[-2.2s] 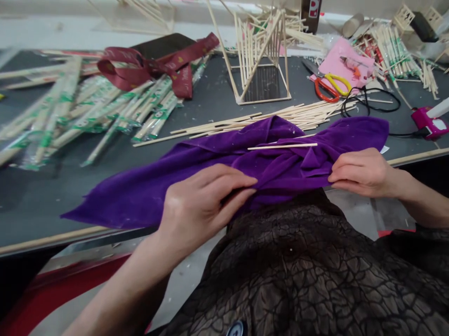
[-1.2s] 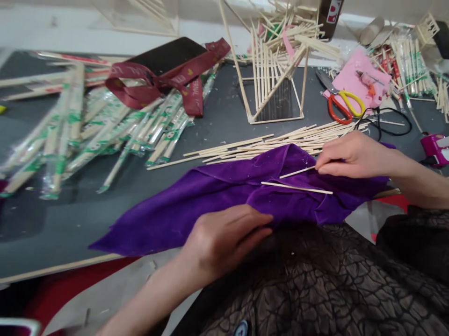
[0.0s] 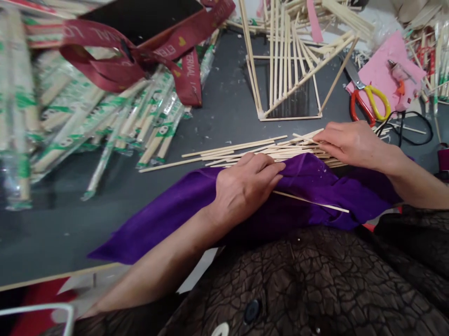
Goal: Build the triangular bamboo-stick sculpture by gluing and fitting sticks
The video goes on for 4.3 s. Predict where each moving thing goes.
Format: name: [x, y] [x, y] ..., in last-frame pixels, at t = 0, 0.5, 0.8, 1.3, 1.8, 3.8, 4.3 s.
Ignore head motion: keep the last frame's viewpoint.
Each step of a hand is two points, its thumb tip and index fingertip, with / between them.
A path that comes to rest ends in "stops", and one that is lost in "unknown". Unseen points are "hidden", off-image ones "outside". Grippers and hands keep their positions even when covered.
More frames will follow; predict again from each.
purple cloth: [263, 207] [266, 204] [274, 205] [266, 204] stops
bamboo stick: [311, 202] [311, 196] [324, 158] [265, 110] [274, 94] [263, 44] [263, 47]
left hand: [282, 174]/[283, 166] [280, 172]/[283, 166] [287, 190]/[288, 185] [278, 102]/[279, 109] [291, 97]/[286, 102] [262, 56]/[268, 63] [263, 60]/[265, 54]
right hand: [323, 144]/[317, 141] [341, 195]/[332, 200] [350, 169]/[346, 172] [306, 136]/[311, 147] [294, 138]/[305, 149] unknown

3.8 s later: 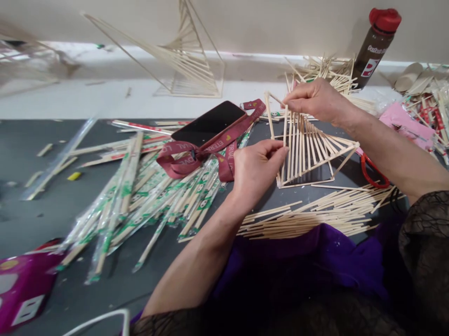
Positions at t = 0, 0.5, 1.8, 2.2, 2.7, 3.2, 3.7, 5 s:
bamboo stick: [286, 135] [285, 136] [314, 237] [310, 240] [311, 239] hidden hidden [302, 236]
bamboo stick: hidden hidden hidden [260, 205] [264, 212] [249, 202] [219, 220] [261, 203]
left hand: [284, 148]/[288, 149] [285, 150]/[286, 143] [300, 247]/[307, 244] [307, 247]/[306, 242] [308, 246]/[306, 241] [297, 238]/[299, 232] [284, 225]/[286, 221] [290, 232]/[294, 227]

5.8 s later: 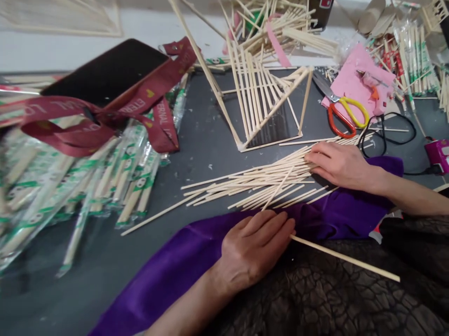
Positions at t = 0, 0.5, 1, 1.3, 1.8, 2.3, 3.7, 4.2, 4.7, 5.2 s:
bamboo stick: [278, 189] [278, 189] [278, 189] [278, 189] [265, 205] hidden hidden hidden hidden hidden
bamboo stick: [337, 254] [347, 263] [347, 255] [347, 251] [350, 256] [350, 244] [330, 227] [329, 235] [327, 230] [313, 210]
bamboo stick: hidden hidden hidden hidden hidden [231, 165] [231, 165] [228, 165] [111, 149] [249, 106]
left hand: [289, 230]/[295, 225] [293, 238]/[298, 231] [294, 237]/[300, 229] [295, 234]/[299, 230] [297, 237]/[300, 231] [295, 234]/[299, 226] [289, 230]/[292, 220] [288, 235]/[291, 227] [287, 231]/[291, 224] [295, 225]/[292, 211]
right hand: [315, 168]/[309, 160] [313, 200]/[308, 192] [309, 175]/[307, 173] [291, 195]/[278, 193] [269, 196]/[269, 193] [271, 171]/[272, 169] [295, 176]/[298, 175] [241, 166]/[242, 166] [215, 171]/[225, 171] [252, 137]/[258, 134]

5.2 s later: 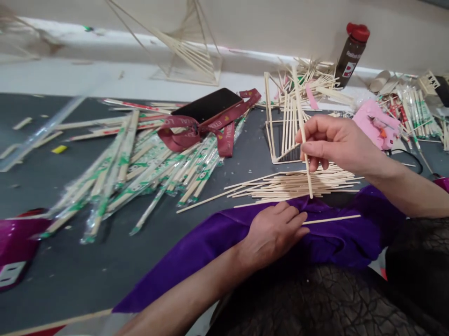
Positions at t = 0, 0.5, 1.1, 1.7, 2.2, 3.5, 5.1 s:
bamboo stick: [302, 133] [323, 108] [299, 109] [280, 116] [278, 118] [277, 120] [277, 125]
left hand: [309, 230]/[307, 218] [307, 179]/[304, 182] [288, 168]/[286, 174] [283, 161]/[281, 166] [279, 161]/[279, 166] [274, 164]/[274, 166] [273, 168]/[273, 172]
right hand: [298, 149]/[302, 148] [310, 119]/[318, 123] [301, 60]/[307, 52] [280, 77]/[278, 75] [280, 82]/[275, 80] [278, 81]/[277, 84] [284, 90]/[276, 96]

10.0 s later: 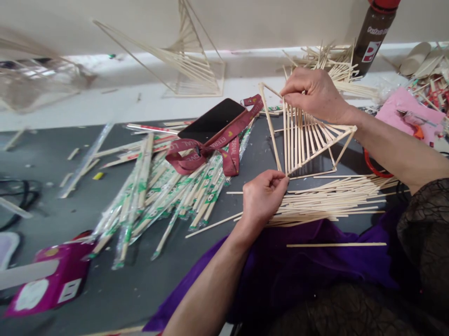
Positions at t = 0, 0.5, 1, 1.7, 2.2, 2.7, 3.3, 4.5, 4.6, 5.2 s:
bamboo stick: [286, 136] [286, 134] [285, 137] [286, 139] [286, 138] [286, 137] hidden [245, 127] [237, 142] [215, 160]
left hand: [284, 179]/[285, 180] [286, 177]/[285, 180] [283, 177]/[284, 181] [283, 176]/[282, 184] [284, 176]/[284, 182] [285, 178]/[284, 179] [283, 177]/[284, 183] [270, 178]/[269, 182] [261, 178]/[261, 182] [261, 196]/[264, 197]

